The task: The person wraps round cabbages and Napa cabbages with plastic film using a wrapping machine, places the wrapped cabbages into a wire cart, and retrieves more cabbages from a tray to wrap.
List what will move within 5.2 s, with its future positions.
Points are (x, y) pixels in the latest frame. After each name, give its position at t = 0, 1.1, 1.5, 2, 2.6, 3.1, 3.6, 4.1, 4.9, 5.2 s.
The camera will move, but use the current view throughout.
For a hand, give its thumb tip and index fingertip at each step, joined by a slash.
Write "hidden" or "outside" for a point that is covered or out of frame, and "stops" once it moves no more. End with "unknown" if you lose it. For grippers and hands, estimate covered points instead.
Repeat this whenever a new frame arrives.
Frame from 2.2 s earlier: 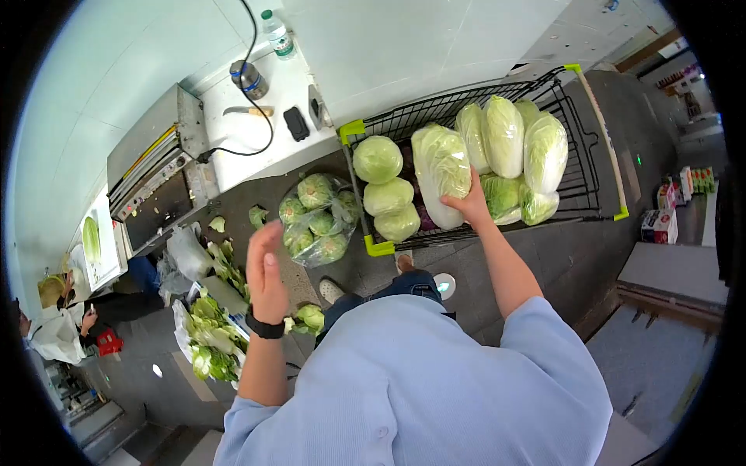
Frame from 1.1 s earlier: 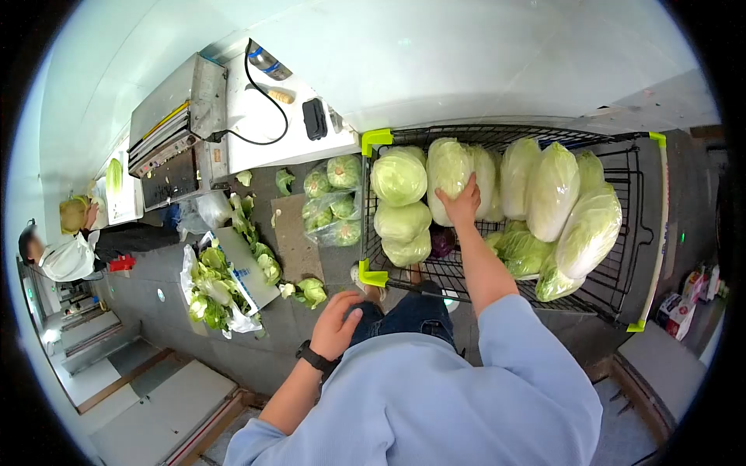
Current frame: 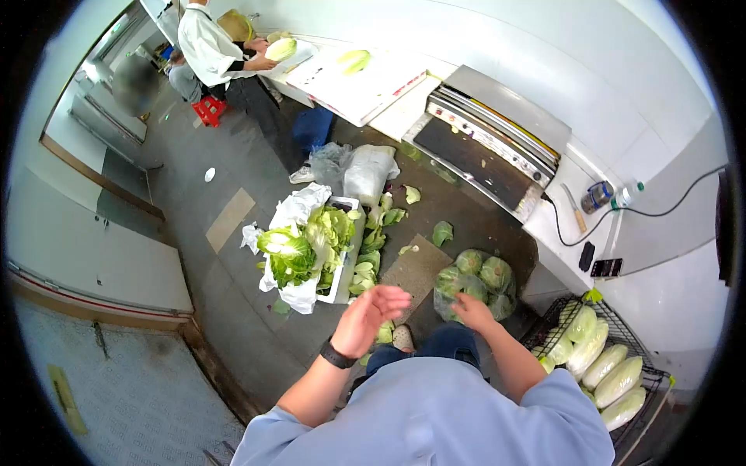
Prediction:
large Napa cabbage: (353, 61) (353, 61) (352, 60) (375, 77) (393, 45) (516, 66) (523, 107) stops
left hand: (366, 290)/(400, 291) (351, 68)/(346, 66) (345, 65)/(333, 60) (368, 79)/(365, 76) (378, 46)/(391, 49) (489, 48)/(490, 42) (503, 88)/(501, 90) (501, 93)/(500, 90) (503, 90)/(503, 87) (498, 88)/(498, 84)
right hand: (453, 306)/(458, 296) (454, 263)/(453, 266) (427, 292)/(428, 294) (434, 218)/(436, 223) (418, 73)/(437, 67) (538, 71)/(555, 73) (538, 111)/(554, 110) (535, 120)/(551, 111) (536, 120)/(552, 111) (540, 120)/(558, 111)

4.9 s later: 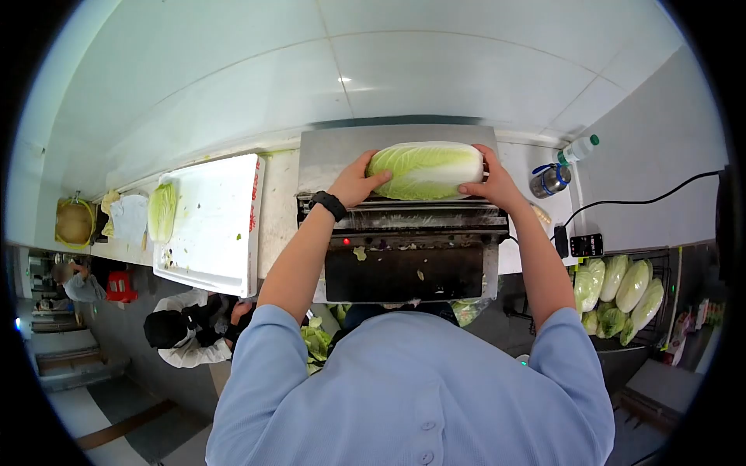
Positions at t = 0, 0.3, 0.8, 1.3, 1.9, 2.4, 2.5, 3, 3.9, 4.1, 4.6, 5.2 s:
clear plastic film sheet: (422, 219) (422, 219) (425, 217) (425, 219) (422, 213) (423, 217) (422, 221) (424, 248) (421, 162) (421, 170) (424, 168) (428, 169)
left hand: (391, 175)/(383, 154) (381, 172)/(373, 151) (344, 228)/(350, 224) (352, 226)/(353, 225) (348, 214)/(350, 204) (353, 217)/(352, 214) (350, 223)/(349, 220) (323, 270)/(323, 265) (350, 133)/(347, 134) (350, 158)/(346, 155) (359, 141)/(359, 136) (386, 152)/(379, 144)
right hand: (461, 190)/(472, 147) (467, 186)/(481, 142) (506, 223)/(505, 213) (497, 228)/(495, 221) (498, 211)/(499, 208) (493, 214)/(493, 210) (497, 220)/(498, 216) (535, 262)/(538, 258) (479, 129)/(486, 132) (481, 144)/(493, 143) (506, 123)/(510, 121) (465, 160)/(464, 140)

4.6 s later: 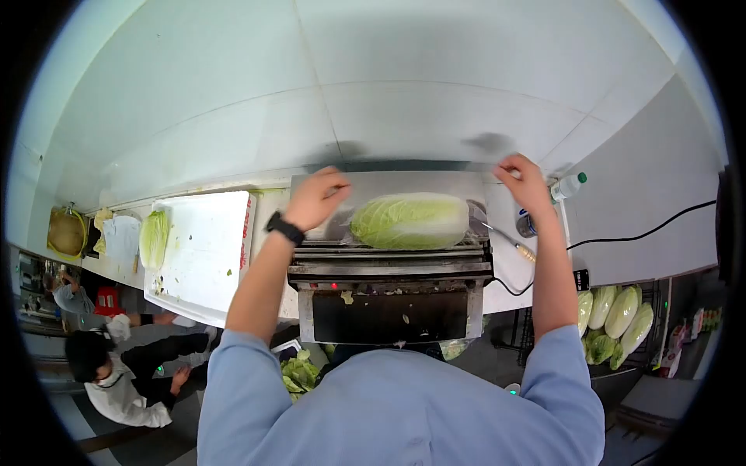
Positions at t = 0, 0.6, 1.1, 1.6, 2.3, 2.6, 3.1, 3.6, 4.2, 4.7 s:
large Napa cabbage: (410, 221) (414, 222) (412, 236) (410, 311) (410, 311) (408, 331) (384, 363) (356, 407) (365, 393) (373, 371)
clear plastic film sheet: (410, 221) (414, 222) (411, 238) (410, 302) (413, 303) (412, 327) (368, 374) (336, 426) (352, 412) (357, 395)
left hand: (348, 194)/(348, 188) (374, 203)/(367, 192) (386, 257)/(367, 212) (380, 337)/(362, 289) (380, 334)/(361, 294) (384, 352)/(365, 315) (321, 376)/(313, 353) (279, 402)/(285, 402) (277, 433)/(290, 420) (275, 454)/(246, 425)
right hand: (493, 173)/(497, 170) (451, 212)/(451, 190) (446, 263)/(454, 205) (440, 339)/(455, 282) (439, 338)/(450, 286) (439, 350)/(447, 304) (432, 382)/(422, 360) (419, 420)/(394, 397) (396, 435)/(388, 399) (418, 420)/(384, 393)

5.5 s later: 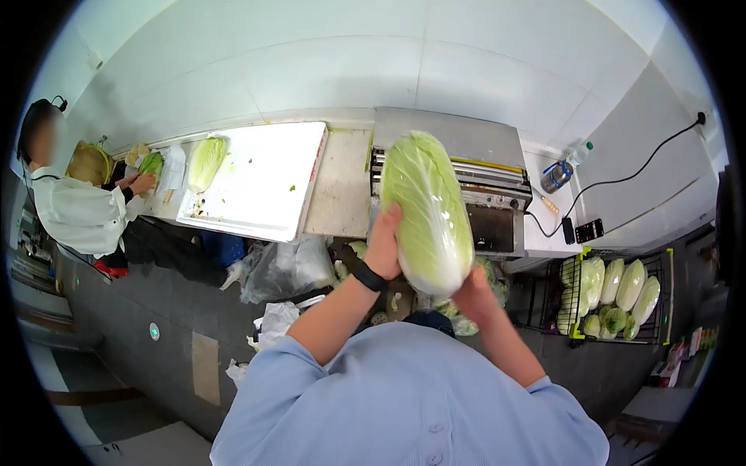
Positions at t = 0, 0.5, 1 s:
large Napa cabbage: (427, 213) (482, 205) (494, 205)
clear plastic film sheet: (427, 213) (479, 209) (488, 213)
left hand: (394, 204)/(417, 195) (440, 202)/(435, 192) (434, 223)/(430, 232)
right hand: (485, 262)/(444, 246) (500, 221)/(483, 201) (522, 218)/(498, 195)

